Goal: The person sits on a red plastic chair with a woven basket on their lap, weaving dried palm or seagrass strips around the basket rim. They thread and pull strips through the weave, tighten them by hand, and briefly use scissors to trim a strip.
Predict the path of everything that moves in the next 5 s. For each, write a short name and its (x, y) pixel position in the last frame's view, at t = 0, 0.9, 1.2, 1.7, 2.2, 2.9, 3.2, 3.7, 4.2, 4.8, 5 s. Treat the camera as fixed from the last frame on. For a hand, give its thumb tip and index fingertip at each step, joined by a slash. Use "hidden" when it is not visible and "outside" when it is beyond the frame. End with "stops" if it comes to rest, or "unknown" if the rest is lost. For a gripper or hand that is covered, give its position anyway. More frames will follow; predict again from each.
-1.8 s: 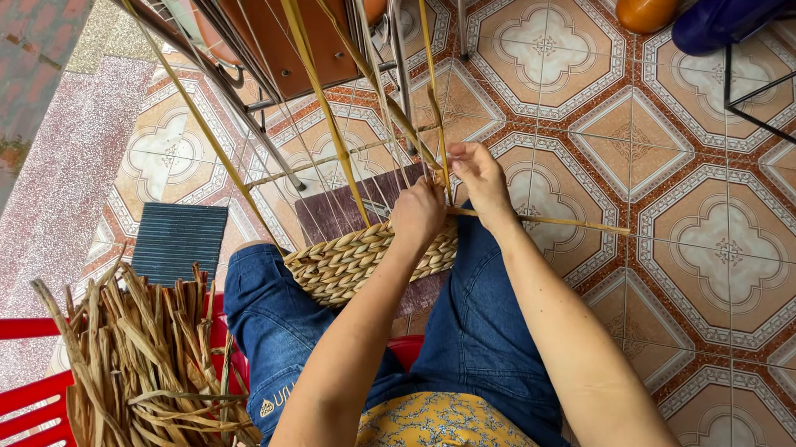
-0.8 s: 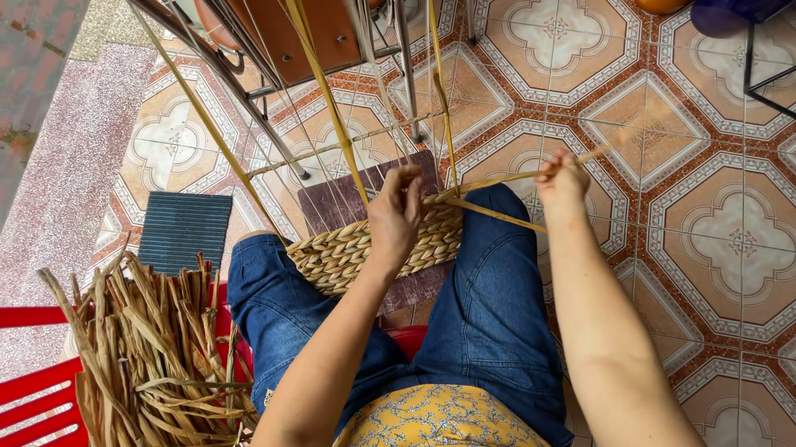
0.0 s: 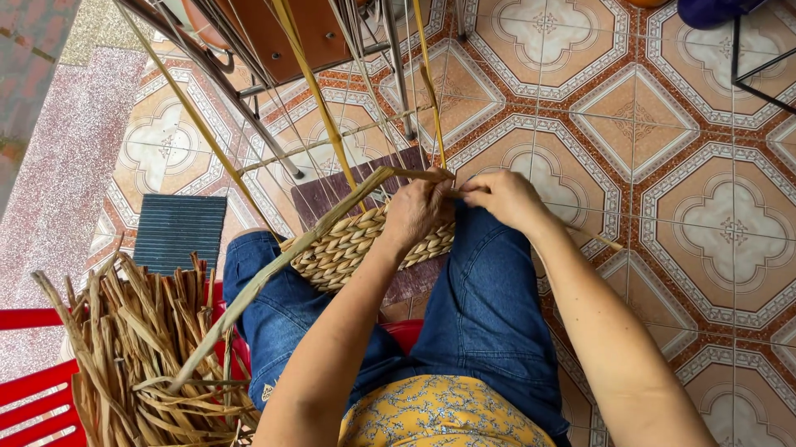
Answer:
long dried seagrass strip: (286, 256) (377, 316) (413, 314) (362, 306) (376, 248) (264, 287) (282, 285) (275, 289) (293, 314) (298, 327) (298, 325)
short dried seagrass strip: (553, 222) (396, 131) (414, 158) (431, 226) (442, 252) (432, 249) (434, 276) (361, 159) (407, 182) (388, 201) (392, 204)
white string: hidden hidden hidden hidden (430, 74) (451, 71) (459, 70) (416, 76) (416, 76) (439, 70) (445, 69)
left hand: (445, 182)/(444, 179) (442, 174)/(432, 176) (437, 204)/(427, 192) (429, 269)/(440, 252) (439, 184)/(439, 183) (388, 207)/(387, 199) (453, 254)/(422, 195) (410, 189)/(403, 175) (421, 204)/(415, 207) (377, 206)/(378, 199) (370, 215)/(372, 209)
right hand: (465, 202)/(464, 194) (447, 187)/(437, 182) (448, 199)/(447, 178) (443, 195)/(431, 171) (449, 178)/(447, 167) (431, 179)/(433, 173) (437, 177)/(438, 171) (420, 191)/(419, 185) (424, 186)/(421, 178) (415, 190)/(417, 184) (417, 183)/(420, 180)

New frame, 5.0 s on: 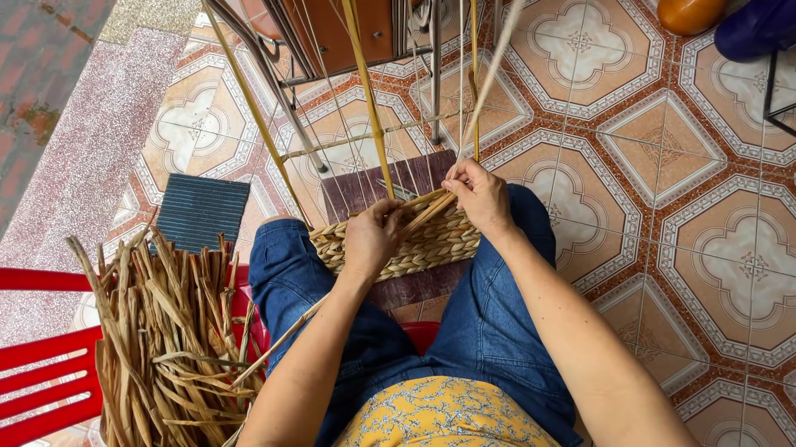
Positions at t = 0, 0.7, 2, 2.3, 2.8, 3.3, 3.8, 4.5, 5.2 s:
long dried seagrass strip: (317, 308) (298, 242) (308, 242) (299, 240) (298, 259) (316, 301) (296, 343) (291, 344) (322, 311)
white string: (491, 75) (418, 76) (422, 61) (421, 62) (417, 66) (417, 66) (520, 52) (422, 81) (512, 235)
left hand: (400, 208)/(402, 203) (421, 207)/(410, 195) (402, 209)/(392, 209) (413, 217)/(403, 204) (421, 197)/(408, 191) (428, 210)/(420, 212) (385, 210)/(382, 208) (403, 225)/(391, 214) (413, 223)/(393, 212)
right hand: (447, 183)/(451, 180) (430, 207)/(425, 196) (431, 183)/(434, 180) (429, 181)/(433, 177) (422, 198)/(418, 191) (426, 194)/(422, 190) (418, 196)/(416, 191) (458, 166)/(451, 161) (456, 184)/(455, 176)

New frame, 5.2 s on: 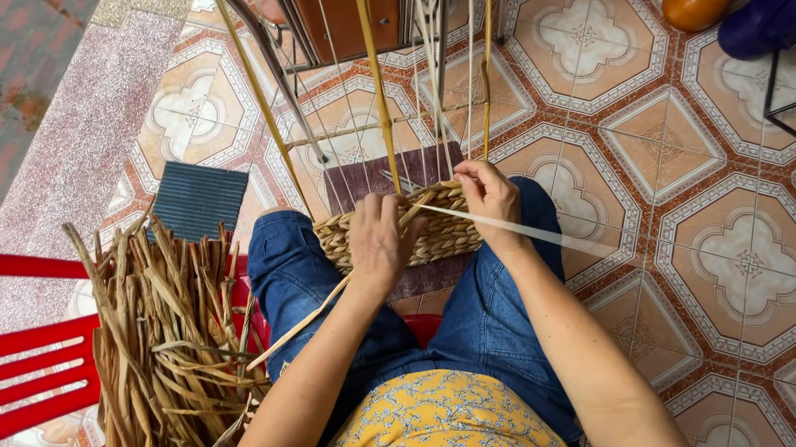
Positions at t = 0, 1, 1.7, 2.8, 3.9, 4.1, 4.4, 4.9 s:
long dried seagrass strip: (326, 302) (333, 297) (329, 295) (358, 274) (356, 282) (357, 284) (344, 238) (286, 351)
long tapered seagrass strip: hidden hidden hidden hidden hidden hidden (281, 256) (294, 285)
white string: (516, 228) (436, 80) (463, 81) (448, 74) (448, 74) (469, 72) (584, 92) (613, 216)
left hand: (418, 215)/(398, 203) (439, 204)/(436, 194) (422, 213)/(411, 207) (276, 216)/(271, 207) unknown
right hand: (461, 177)/(460, 168) (459, 175)/(458, 168) (448, 171)/(448, 160) (426, 184)/(426, 173) (422, 180)/(424, 173) (436, 174)/(437, 171) (451, 181)/(449, 180) (454, 206)/(451, 201)

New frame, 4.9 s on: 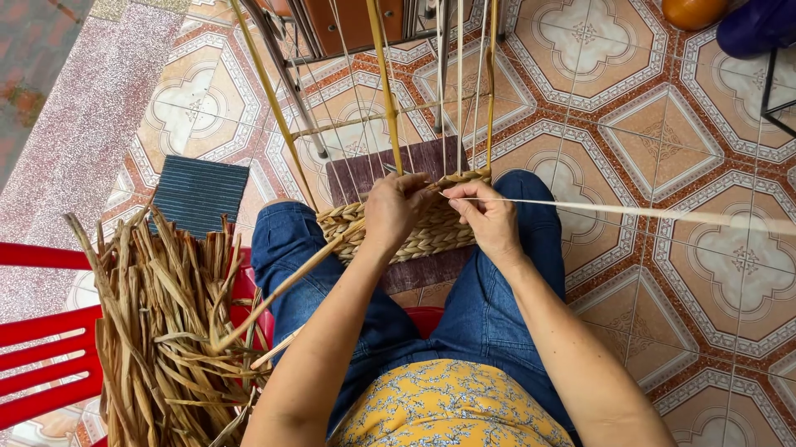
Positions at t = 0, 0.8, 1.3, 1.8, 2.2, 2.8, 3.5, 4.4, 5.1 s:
long dried seagrass strip: (284, 344) (270, 322) (291, 91) (420, 128) (292, 222) (285, 251) (280, 248) (298, 270) (387, 233)
long tapered seagrass strip: (292, 278) (289, 271) (296, 284) (311, 287) (270, 327) (276, 269) (315, 72) (404, 121) (403, 145)
white string: (609, 209) (448, 67) (438, 67) (438, 67) (438, 67) hidden hidden hidden hidden
left hand: (431, 190)/(423, 177) (407, 208)/(414, 176) (411, 183)/(408, 170) (422, 182)/(421, 181) (395, 190)/(378, 185) (385, 195)/(385, 184) (397, 166)/(387, 147) (377, 174)/(380, 174) (352, 200)/(356, 198)
right hand: (452, 199)/(450, 195) (435, 156)/(436, 158) (418, 176)/(418, 172) (426, 170)/(424, 166) (416, 182)/(412, 176) (418, 178)/(413, 171) (409, 174)/(414, 166) (406, 184)/(401, 179) (431, 186)/(424, 173)

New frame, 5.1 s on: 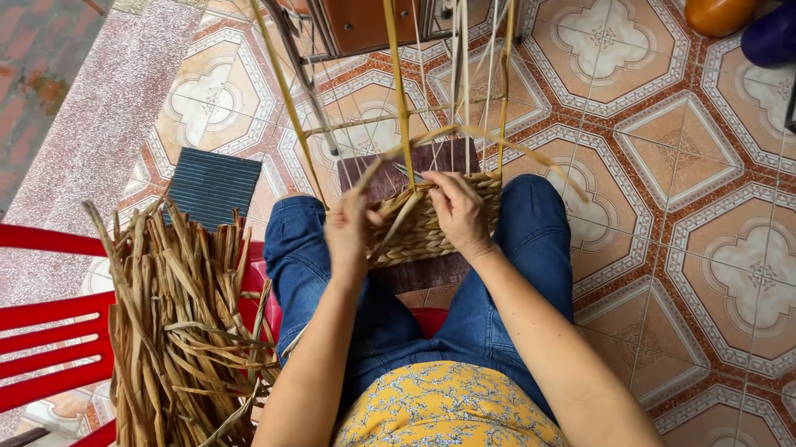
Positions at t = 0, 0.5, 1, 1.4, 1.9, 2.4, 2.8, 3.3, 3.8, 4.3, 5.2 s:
woven basket on bamboo frame: (417, 221) (403, 225) (405, 224) (400, 228) (403, 238) (425, 235) (426, 230) (428, 225) stops
long dried seagrass strip: (392, 231) (349, 280) (403, 207) (402, 215) (305, 298) (306, 162) (488, 187) (327, 223) (295, 235) (301, 245) (374, 227)
long tapered seagrass strip: (410, 144) (245, 266) (219, 286) (237, 304) (236, 314) (263, 320) (271, 330) (274, 336) (250, 291) (292, 187) (190, 228)
left hand: (359, 198)/(363, 195) (182, 261)/(231, 270) (388, 195)/(377, 191) (374, 201)/(365, 204) (386, 230)/(393, 192) (401, 205)/(390, 201) (409, 199)/(408, 196) (362, 210)/(359, 204) (383, 207)/(379, 198) (387, 183)/(389, 186) (352, 214)/(349, 204)
right hand: (437, 185)/(431, 172) (454, 182)/(450, 168) (417, 187)/(415, 168) (418, 193)/(412, 176) (429, 192)/(422, 173) (409, 200)/(410, 196) (415, 190)/(412, 188) (414, 186)/(414, 182) (403, 196)/(399, 182) (404, 186)/(401, 179) (393, 193)/(390, 186)

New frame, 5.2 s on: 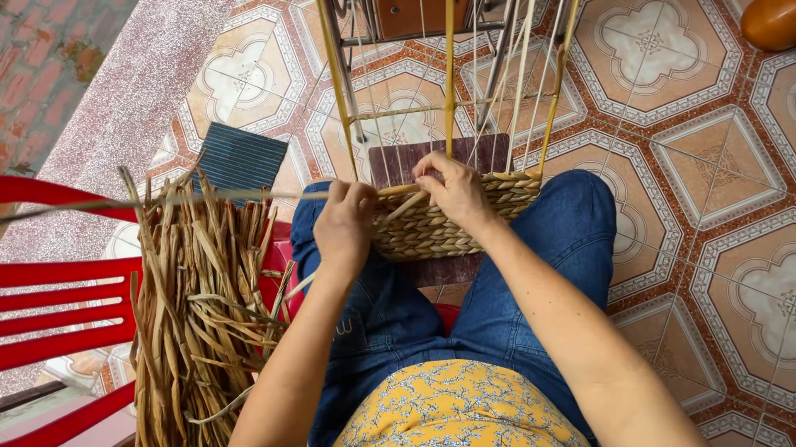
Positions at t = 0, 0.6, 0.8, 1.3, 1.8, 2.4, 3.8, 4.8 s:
long dried seagrass strip: (392, 216) (296, 233) (394, 200) (385, 134) (336, 204) (352, 185) (382, 207) (346, 188)
long tapered seagrass strip: (211, 195) (247, 282) (265, 284) (307, 287) (368, 232) (236, 233) (249, 236) (244, 244)
left hand: (373, 200)/(371, 189) (378, 204)/(376, 191) (392, 202)/(381, 184) (410, 183)/(407, 178) (360, 198)/(350, 196) (347, 192)/(340, 178) (382, 232)/(366, 200) (373, 202)/(358, 180)
right hand: (416, 182)/(414, 176) (420, 171)/(419, 167) (404, 191)/(403, 180) (418, 174)/(414, 170) (405, 178)/(409, 176) (392, 197)/(388, 187) (396, 176)/(399, 171) (385, 185)/(383, 183)

